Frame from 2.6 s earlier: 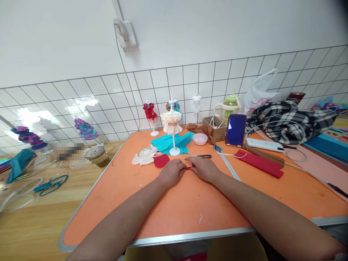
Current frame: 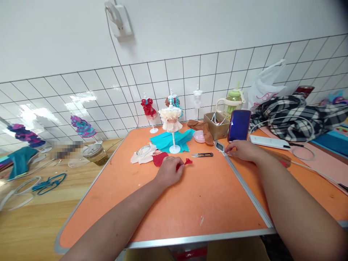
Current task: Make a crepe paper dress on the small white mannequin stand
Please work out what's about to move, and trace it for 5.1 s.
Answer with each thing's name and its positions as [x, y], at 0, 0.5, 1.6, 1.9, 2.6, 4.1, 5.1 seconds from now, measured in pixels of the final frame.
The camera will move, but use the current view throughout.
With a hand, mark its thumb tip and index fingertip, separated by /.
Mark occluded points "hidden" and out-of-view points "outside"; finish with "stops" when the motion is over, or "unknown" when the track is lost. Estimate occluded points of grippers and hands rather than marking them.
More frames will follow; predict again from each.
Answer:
small red crepe paper piece: [188, 162] [188, 159] [189, 156] [188, 155] [196, 173] [185, 155] [185, 172]
left hand: [182, 166]/[183, 167] [182, 164]/[182, 166] [186, 161]/[186, 163] [187, 161]/[187, 163] [185, 169]/[193, 171] [184, 159]/[184, 160] [186, 172]/[188, 174]

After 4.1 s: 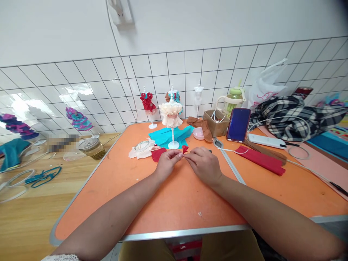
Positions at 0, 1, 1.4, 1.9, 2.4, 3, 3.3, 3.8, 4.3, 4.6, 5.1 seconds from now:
small red crepe paper piece: [184, 151] [184, 167] [183, 152] [188, 153] [191, 157] [186, 160] [185, 164] [188, 157] [189, 158] [188, 155] [184, 161]
left hand: [183, 154]/[183, 155] [185, 168]/[186, 170] [183, 155]/[184, 157] [188, 158]/[188, 161] [188, 159]/[186, 166] [185, 157]/[183, 164] [187, 159]/[187, 164] [187, 162]/[187, 163] [185, 161]/[187, 162] [186, 162]/[187, 148] [187, 163]/[187, 162]
right hand: [188, 157]/[185, 158] [192, 164]/[194, 168] [190, 160]/[189, 161] [186, 159]/[185, 157] [187, 163]/[189, 161] [189, 158]/[187, 154] [188, 159]/[187, 154] [189, 158]/[185, 152] [189, 161]/[185, 157] [192, 156]/[189, 155] [189, 161]/[186, 161]

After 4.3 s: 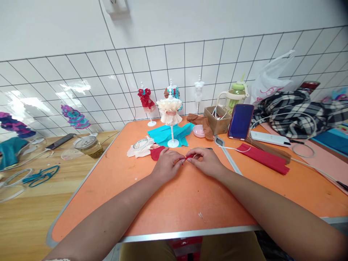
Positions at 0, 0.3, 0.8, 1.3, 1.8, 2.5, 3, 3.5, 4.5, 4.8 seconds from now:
small red crepe paper piece: [189, 157] [188, 153] [184, 160] [186, 160] [187, 162] [183, 158] [180, 153] [182, 153] [186, 154] [185, 154]
black thread snips: [208, 149] [208, 149] [208, 149] [208, 149] [208, 149] [200, 153] [194, 151] [190, 156] hidden hidden
left hand: [184, 160]/[187, 161] [186, 161]/[186, 147] [186, 162]/[186, 161] [186, 160]/[187, 161] [188, 162]/[189, 165] [185, 156]/[185, 159] [181, 152]/[182, 155] [182, 154]/[183, 157] [185, 156]/[185, 160] [185, 156]/[185, 159]
right hand: [189, 160]/[185, 155] [192, 155]/[188, 154] [189, 160]/[186, 160] [190, 159]/[186, 160] [190, 161]/[186, 163] [201, 155]/[199, 153] [194, 152]/[195, 153] [189, 155]/[189, 159] [188, 154]/[189, 155] [187, 156]/[186, 157]

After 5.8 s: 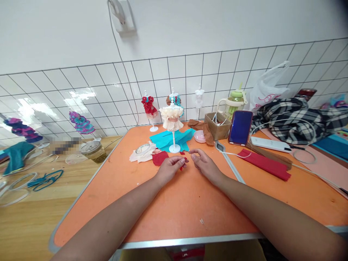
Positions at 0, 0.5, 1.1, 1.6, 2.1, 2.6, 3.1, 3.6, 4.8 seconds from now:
black thread snips: hidden [203, 152] [196, 166] [198, 156] [199, 156] [188, 161] hidden hidden hidden
left hand: [186, 161]/[188, 164] [184, 159]/[188, 156] [183, 158]/[186, 159] [188, 164]/[188, 167] [190, 165]/[190, 165] [184, 158]/[183, 160] [187, 162]/[186, 164] stops
right hand: [190, 157]/[189, 157] [192, 156]/[194, 157] [189, 165]/[188, 164] [188, 162]/[189, 162] [189, 161]/[190, 161] [191, 160]/[191, 168] [188, 162]/[190, 169] [187, 161]/[186, 169] [190, 160]/[188, 158]

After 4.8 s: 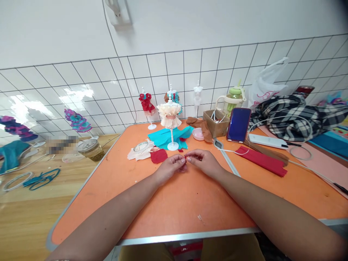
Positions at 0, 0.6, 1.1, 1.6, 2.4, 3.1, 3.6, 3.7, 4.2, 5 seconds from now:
small red crepe paper piece: [184, 158] [185, 159] [183, 158] [186, 157] [187, 160] [188, 162] [189, 167] stops
left hand: [186, 160]/[185, 162] [182, 158]/[186, 156] [184, 158]/[184, 157] [186, 163]/[185, 163] [186, 161]/[185, 163] [187, 163]/[185, 165] [190, 168]/[187, 169] stops
right hand: [188, 157]/[185, 156] [187, 160]/[188, 162] [185, 159]/[187, 161] [188, 156]/[188, 156] [188, 163]/[190, 163] [186, 165]/[189, 164] [188, 172]/[191, 171] [189, 173]/[191, 173] stops

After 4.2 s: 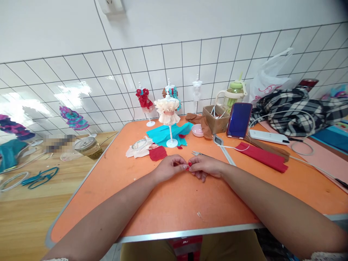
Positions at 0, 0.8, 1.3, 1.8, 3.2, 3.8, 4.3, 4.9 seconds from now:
small red crepe paper piece: [189, 165] [189, 166] [188, 159] [186, 160] stops
left hand: [189, 167]/[187, 169] [190, 165]/[187, 167] [186, 159]/[186, 161] [187, 160]/[183, 160] [186, 160]/[184, 163] stops
right hand: [189, 171]/[192, 170] [188, 172]/[191, 172] [186, 163]/[188, 163] [189, 158]/[188, 159] [189, 160]/[186, 159] [188, 160]/[184, 160] stops

